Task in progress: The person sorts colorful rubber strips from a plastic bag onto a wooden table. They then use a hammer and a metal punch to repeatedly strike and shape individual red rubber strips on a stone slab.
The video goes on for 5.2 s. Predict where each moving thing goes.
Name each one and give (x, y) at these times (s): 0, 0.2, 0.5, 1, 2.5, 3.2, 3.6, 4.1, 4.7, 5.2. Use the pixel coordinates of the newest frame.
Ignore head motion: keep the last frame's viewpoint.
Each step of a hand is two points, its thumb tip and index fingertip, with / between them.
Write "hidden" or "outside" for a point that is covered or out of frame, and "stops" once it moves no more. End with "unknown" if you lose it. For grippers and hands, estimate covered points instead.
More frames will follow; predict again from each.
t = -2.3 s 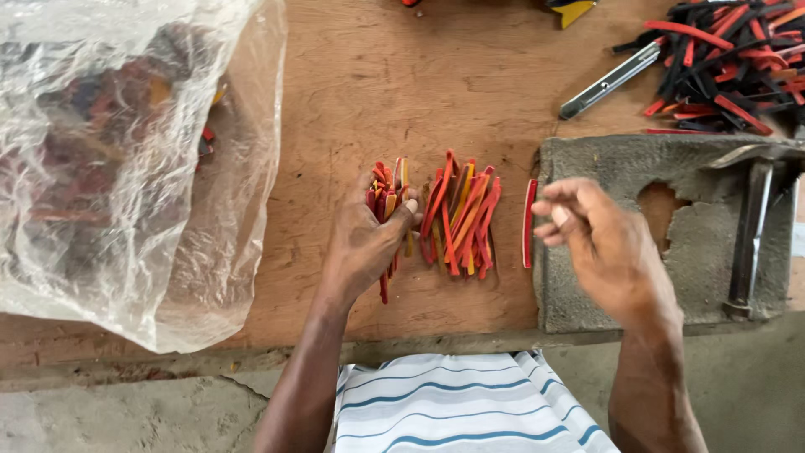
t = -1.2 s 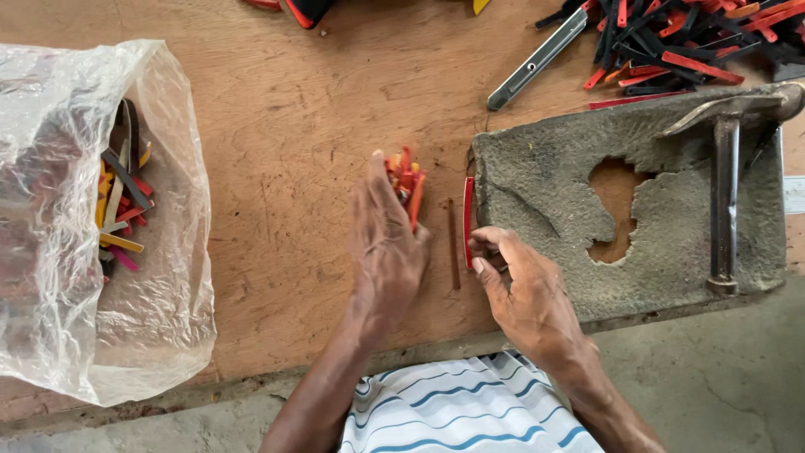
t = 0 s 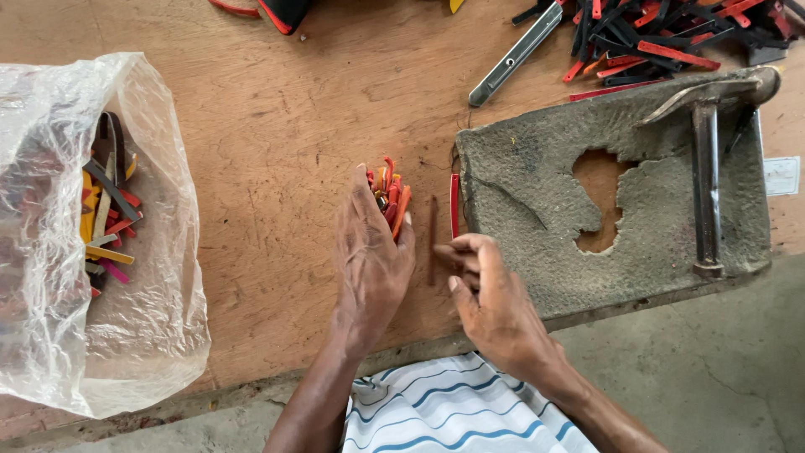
bundle of red and orange rubber strips: (387, 208) (399, 206) (377, 203) (503, 210) (591, 173) stops
red rubber strip with pale edge: (454, 208) (454, 208) (454, 208) hidden (449, 196) (375, 157) (342, 182) (364, 167) (422, 164) (597, 5)
black thread: hidden hidden hidden hidden hidden (450, 177) (395, 146) (333, 112) stops
left hand: (406, 215)/(355, 161) (423, 227)/(369, 169) (393, 226)/(363, 185) (531, 248)/(504, 176) (444, 213)/(434, 210) (381, 177)/(376, 127) (336, 181)/(343, 185) (353, 172)/(354, 169) (426, 173)/(432, 145) (460, 184)/(457, 142)
right hand: (451, 278)/(451, 246) (450, 280)/(450, 252) (466, 270)/(465, 250) (606, 269)/(574, 194) (491, 193)/(496, 174) (460, 180)/(464, 160) (404, 208)/(418, 202) (395, 149)/(375, 139) (438, 217)/(441, 195) (590, 81)/(593, 68)

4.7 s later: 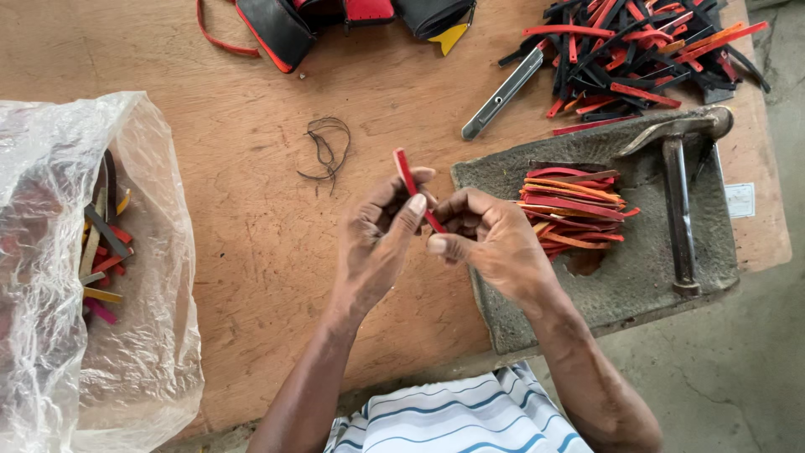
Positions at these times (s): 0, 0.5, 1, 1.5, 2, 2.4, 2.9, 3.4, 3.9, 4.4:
red rubber strip with pale edge: (415, 194) (569, 56) stops
clear plastic bag of strips: (91, 271) (91, 271) (91, 271) (39, 283) (37, 306) (50, 297) (104, 272) stops
handful of mixed-color rubber strips: hidden hidden hidden hidden hidden hidden (254, 228) (274, 207) stops
long yellow rubber strip: hidden hidden hidden hidden hidden hidden (294, 253) (346, 250) (346, 250) (399, 220)
wide yellow rubber strip: hidden hidden hidden hidden hidden hidden hidden (323, 244) (323, 244) (330, 222)
left hand: (424, 205)/(429, 178) (458, 215)/(455, 176) (205, 305)/(102, 285) (41, 392)/outside outside (67, 390)/outside (203, 298)/(140, 261) (266, 272)/(203, 239) (308, 262)/(300, 246) (329, 249)/(319, 228)
right hand: (434, 245)/(435, 224) (572, 127)/(572, 115) (251, 303)/(241, 269) (149, 302)/(151, 281) (155, 293)/(68, 288) (121, 306)/(99, 272) (261, 253)/(228, 240) (391, 218)/(370, 188) (370, 247)/(336, 229) (422, 233)/(415, 227)

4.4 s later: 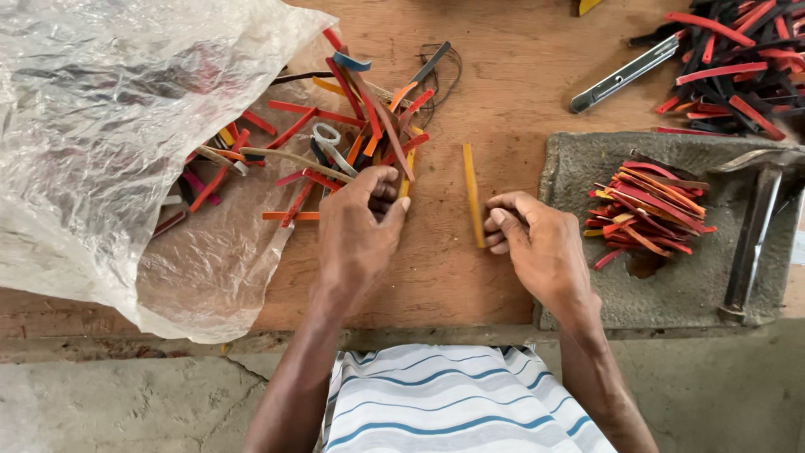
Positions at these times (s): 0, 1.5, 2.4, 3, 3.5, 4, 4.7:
long yellow rubber strip: (473, 195) (466, 173) (267, 141) (250, 158) stops
wide yellow rubber strip: (406, 176) (443, 180) (254, 147) (239, 168) stops
orange-red rubber strip: hidden (339, 200) (339, 200) (420, 197) (433, 170) (415, 177) (441, 193)
brown rubber strip: hidden hidden hidden hidden (485, 152) (431, 195) (431, 195)
left hand: (404, 203)/(398, 179) (432, 223)/(438, 213) (287, 190)/(271, 184) (419, 197)/(410, 169) (408, 193)/(419, 162) (414, 169)/(422, 146) (425, 204)/(410, 193)
right hand: (501, 215)/(492, 206) (477, 214)/(480, 195) (372, 160)/(397, 105) (461, 154)/(457, 136) (476, 178)/(482, 165) (477, 193)/(470, 187) (473, 176)/(468, 149)

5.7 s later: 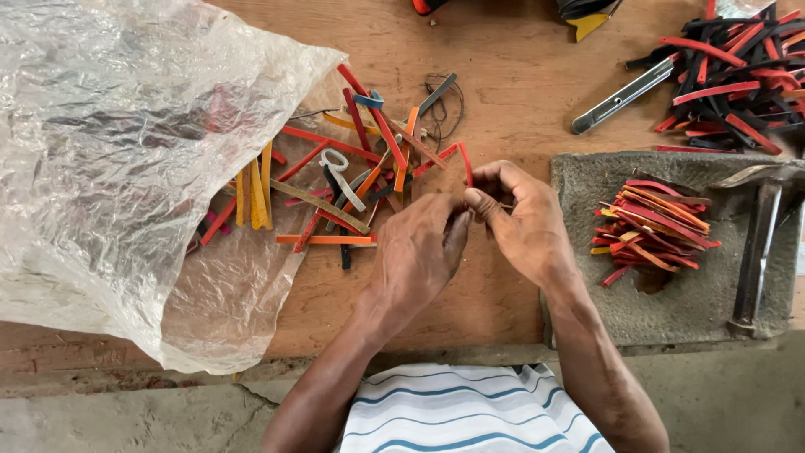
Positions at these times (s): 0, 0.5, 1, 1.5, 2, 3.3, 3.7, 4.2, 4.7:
handful of mixed-color rubber strips: (356, 166) (371, 155) (365, 153) (360, 156) (359, 156) (372, 167) stops
orange-red rubber strip: (468, 179) (503, 73) stops
brown rubber strip: (452, 211) (452, 211) (452, 211) (452, 211) (452, 211) (480, 200) (481, 195) (490, 193) (517, 216)
light brown rubber strip: hidden (453, 224) (453, 224) (453, 224) (453, 224) (507, 184) (496, 179) (488, 200) (515, 188)
left hand: (469, 215)/(454, 211) (367, 186)/(363, 161) (399, 201)/(383, 173) (405, 196)/(387, 163) (410, 199)/(394, 168) (472, 223)/(456, 219) (460, 205)/(453, 200) (459, 204)/(457, 200) (486, 241)/(489, 232)
right hand: (469, 193)/(471, 183) (510, 102)/(523, 67) (449, 164)/(451, 149) (492, 158)/(485, 161) (460, 167)/(472, 169) (509, 225)/(505, 222) (500, 223)/(512, 210) (509, 222)/(498, 212) (500, 209)/(517, 202)

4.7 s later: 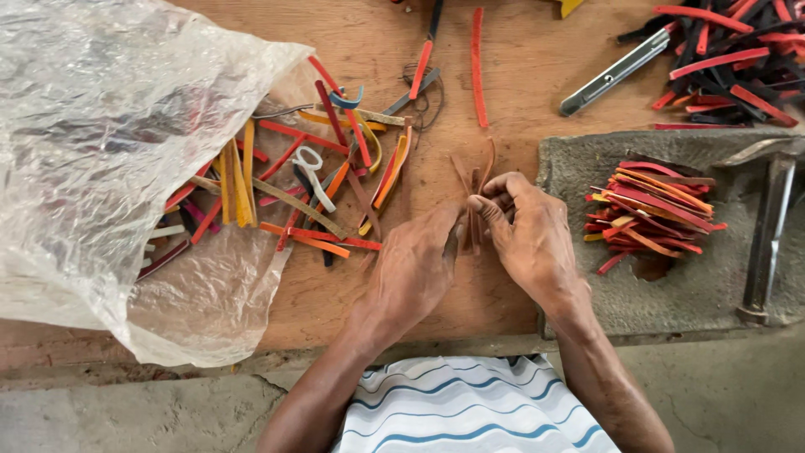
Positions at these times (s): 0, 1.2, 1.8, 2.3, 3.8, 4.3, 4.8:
clear plastic bag of strips: (131, 174) (131, 174) (131, 174) (131, 174) (131, 174) (131, 174) (137, 210)
handful of mixed-color rubber strips: (333, 170) (329, 194) (340, 196) (336, 202) (260, 207) (267, 198) (256, 202)
brown rubber strip: (474, 208) (411, 236) (411, 236) (411, 236) hidden hidden hidden
left hand: (456, 235)/(458, 225) (337, 205)/(327, 197) (315, 178)/(324, 165) (288, 220)/(266, 180) (260, 261)/(277, 229) (252, 237)/(285, 226) (203, 244)/(141, 251)
right hand: (470, 201)/(488, 192) (325, 151)/(351, 137) (400, 167)/(403, 162) (429, 223)/(477, 148) (339, 142)/(322, 128) (281, 199)/(292, 184) (221, 202)/(199, 191)

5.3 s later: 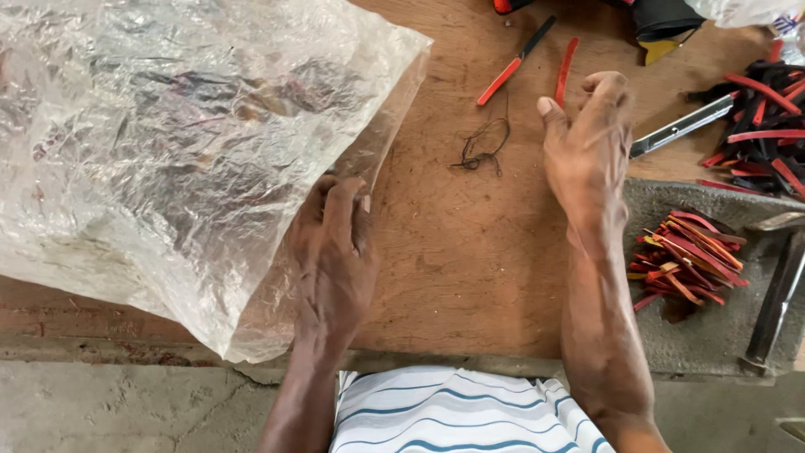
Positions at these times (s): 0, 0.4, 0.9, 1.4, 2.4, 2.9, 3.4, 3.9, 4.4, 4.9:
black thread: (483, 147) (483, 147) (483, 147) (411, 196) (532, 275) (707, 348) hidden hidden hidden hidden
handful of mixed-color rubber strips: (342, 181) (333, 182) (342, 184) (318, 178) (275, 167) stops
orange-red rubber strip: (563, 78) (517, 49) hidden hidden hidden hidden hidden hidden hidden hidden
red and black rubber strip: (517, 60) (509, 51) (344, 182) hidden hidden hidden hidden hidden hidden hidden
left hand: (362, 200)/(361, 186) (375, 219)/(380, 192) (366, 223)/(366, 209) (351, 199)/(338, 155) (548, 283)/(532, 264) (717, 359)/(709, 364) outside outside (781, 237)/(799, 230) (739, 228)/(757, 216)
right hand: (537, 101)/(582, 85) (510, 75)/(522, 68) (429, 135)/(425, 116) (434, 204)/(426, 202) (548, 304)/(573, 285) (727, 352)/(741, 353) (796, 381)/outside (797, 432)/(789, 435) (630, 313)/(627, 306) (621, 244)/(617, 241)

